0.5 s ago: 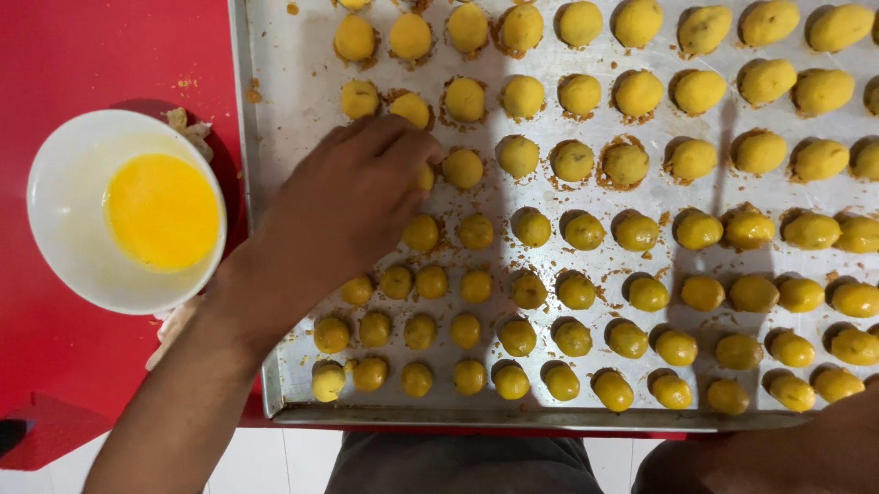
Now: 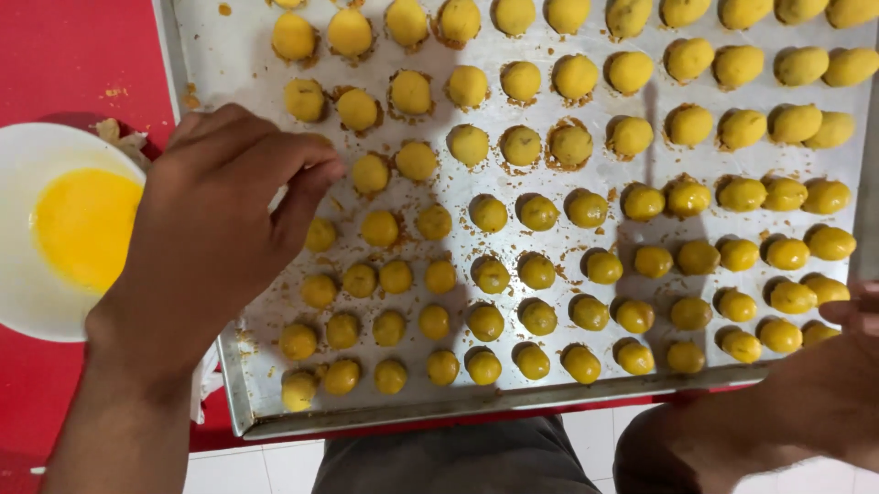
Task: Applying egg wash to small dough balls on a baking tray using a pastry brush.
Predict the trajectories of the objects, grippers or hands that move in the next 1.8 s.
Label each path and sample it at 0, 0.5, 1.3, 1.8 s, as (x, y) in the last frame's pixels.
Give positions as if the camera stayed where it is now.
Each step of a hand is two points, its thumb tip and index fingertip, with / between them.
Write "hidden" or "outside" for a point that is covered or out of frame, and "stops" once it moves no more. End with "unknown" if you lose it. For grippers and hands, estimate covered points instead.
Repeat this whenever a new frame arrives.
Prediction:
left hand: (327, 154)/(323, 163) (221, 384)/(205, 351) outside outside

